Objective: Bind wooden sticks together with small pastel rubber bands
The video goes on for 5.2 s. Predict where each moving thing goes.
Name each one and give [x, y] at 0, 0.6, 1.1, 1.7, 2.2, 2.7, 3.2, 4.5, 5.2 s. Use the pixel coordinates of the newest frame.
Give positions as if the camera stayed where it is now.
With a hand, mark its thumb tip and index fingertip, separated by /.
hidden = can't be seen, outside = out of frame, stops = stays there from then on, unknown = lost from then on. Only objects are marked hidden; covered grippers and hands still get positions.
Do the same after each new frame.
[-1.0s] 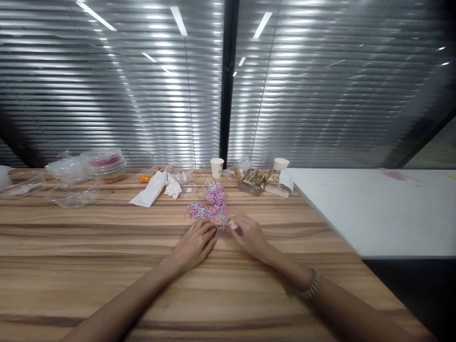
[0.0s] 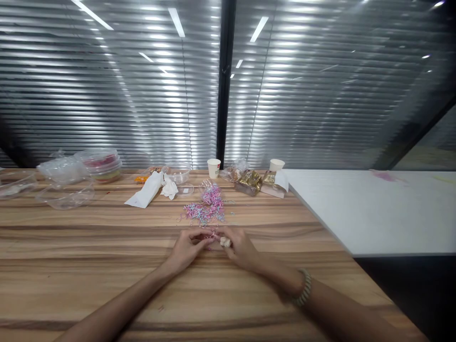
bundle of wooden sticks: [225, 242] [226, 236] [226, 235] [217, 230] [212, 232] [212, 234] [209, 240] [217, 233] [211, 233]
left hand: [214, 240]/[217, 238] [213, 238]/[216, 240] [213, 236]/[218, 236] [196, 222]/[201, 218] [199, 221]/[203, 220] [212, 241]/[211, 220] [208, 240]/[213, 230] [216, 233]/[214, 243] [210, 232]/[209, 240]
right hand: [224, 242]/[214, 234] [222, 237]/[217, 234] [221, 234]/[218, 231] [215, 234]/[212, 222] [216, 234]/[207, 231] [214, 232]/[212, 233] [214, 244]/[205, 249] [222, 227]/[218, 228] [217, 239]/[214, 232]

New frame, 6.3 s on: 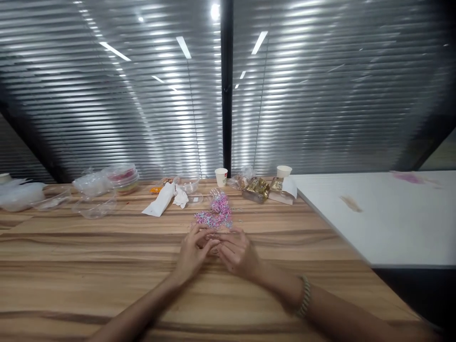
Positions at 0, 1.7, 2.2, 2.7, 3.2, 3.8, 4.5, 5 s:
bundle of wooden sticks: [215, 241] [327, 213] [297, 218] [265, 223] [215, 239] [220, 240] [224, 244] [225, 245]
right hand: [222, 253]/[217, 246] [321, 213]/[316, 208] [345, 208]/[343, 209] [281, 233]/[272, 228] [226, 243]/[220, 241] [232, 242]/[225, 239] [229, 252]/[223, 237] [236, 251]/[228, 241]

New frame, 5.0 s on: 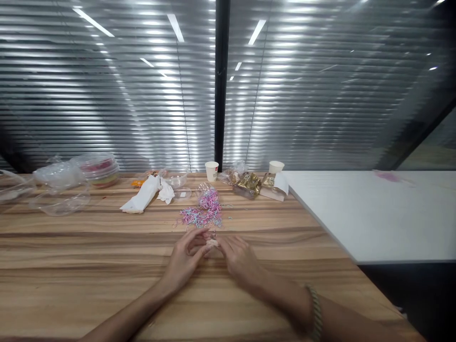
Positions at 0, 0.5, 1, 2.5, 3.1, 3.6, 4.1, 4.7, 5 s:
bundle of wooden sticks: [212, 243] [224, 241] [220, 241] [227, 232] [229, 229] [228, 230] [226, 235] stops
left hand: [209, 244]/[207, 230] [187, 231]/[190, 224] [192, 229]/[192, 225] [216, 232]/[218, 231] [182, 216]/[186, 213] unknown
right hand: [224, 249]/[215, 239] [229, 250]/[223, 238] [222, 251]/[220, 237] [220, 234]/[222, 235] [221, 233]/[222, 235] [219, 234]/[221, 237] [218, 237]/[219, 238] stops

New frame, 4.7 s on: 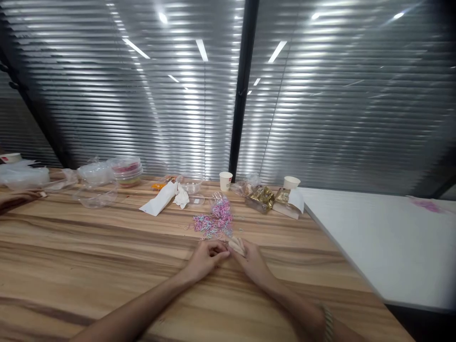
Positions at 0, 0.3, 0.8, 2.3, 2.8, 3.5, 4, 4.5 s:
bundle of wooden sticks: [237, 246] [236, 246] [236, 245] [246, 243] [244, 245] [243, 244] [231, 241] [229, 250]
left hand: [230, 253]/[227, 258] [228, 243]/[225, 249] [223, 242]/[220, 237] [231, 258]/[236, 259] [235, 268]/[237, 269] [224, 245]/[225, 244] [225, 247]/[225, 237] [226, 247]/[226, 242]
right hand: [229, 247]/[231, 250] [229, 247]/[231, 251] [229, 247]/[230, 249] [235, 242]/[238, 248] [231, 255]/[239, 255] [226, 250]/[235, 253] [231, 248]/[226, 243] [232, 250]/[226, 262]

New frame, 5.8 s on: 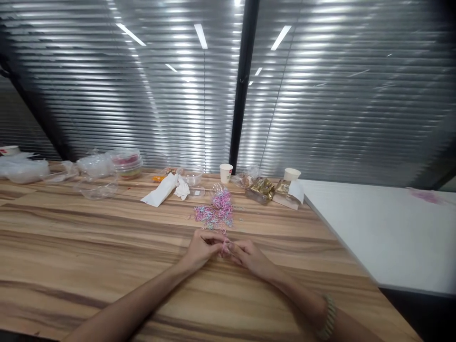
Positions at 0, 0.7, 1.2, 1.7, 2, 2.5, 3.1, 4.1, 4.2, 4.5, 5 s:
bundle of wooden sticks: [228, 247] [232, 259] [226, 241] [228, 237] [238, 225] [228, 238] [229, 237] [232, 235] [228, 238] [225, 239] [234, 232]
left hand: [228, 247]/[230, 245] [229, 240]/[226, 238] [230, 246]/[230, 234] [230, 243]/[229, 250] [230, 240]/[230, 247] [225, 230]/[225, 243] [227, 232]/[228, 241] [230, 236]/[228, 242] [226, 231]/[225, 238] [227, 232]/[224, 240] [235, 248]/[236, 231]
right hand: [229, 244]/[231, 264] [228, 248]/[230, 269] [227, 245]/[229, 259] [232, 239]/[227, 248] [239, 225]/[235, 234] [235, 242]/[231, 243] [234, 234]/[231, 240] [238, 237]/[235, 239] [236, 244]/[230, 240] [235, 247]/[229, 238] [241, 235]/[238, 236]

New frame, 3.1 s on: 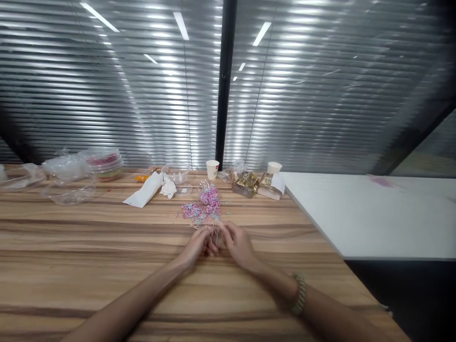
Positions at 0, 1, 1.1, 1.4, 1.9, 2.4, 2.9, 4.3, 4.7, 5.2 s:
bundle of wooden sticks: [217, 231] [219, 229] [215, 232] [213, 233] [221, 226] [228, 220] [220, 224] [222, 223] [216, 227] [216, 232]
left hand: [215, 226]/[216, 234] [217, 229]/[216, 235] [213, 225]/[213, 232] [214, 226]/[212, 234] [222, 241]/[223, 225] [181, 209]/[182, 206] [188, 219]/[188, 217] [211, 228]/[213, 226] [210, 228]/[212, 223] [212, 232]/[217, 227]
right hand: [221, 228]/[219, 234] [225, 230]/[223, 233] [223, 236]/[217, 234] [223, 239]/[217, 231] [228, 228]/[226, 229] [229, 222]/[231, 227] [223, 227]/[227, 224] [225, 227]/[226, 225] [219, 233]/[216, 229] [216, 235]/[212, 232]

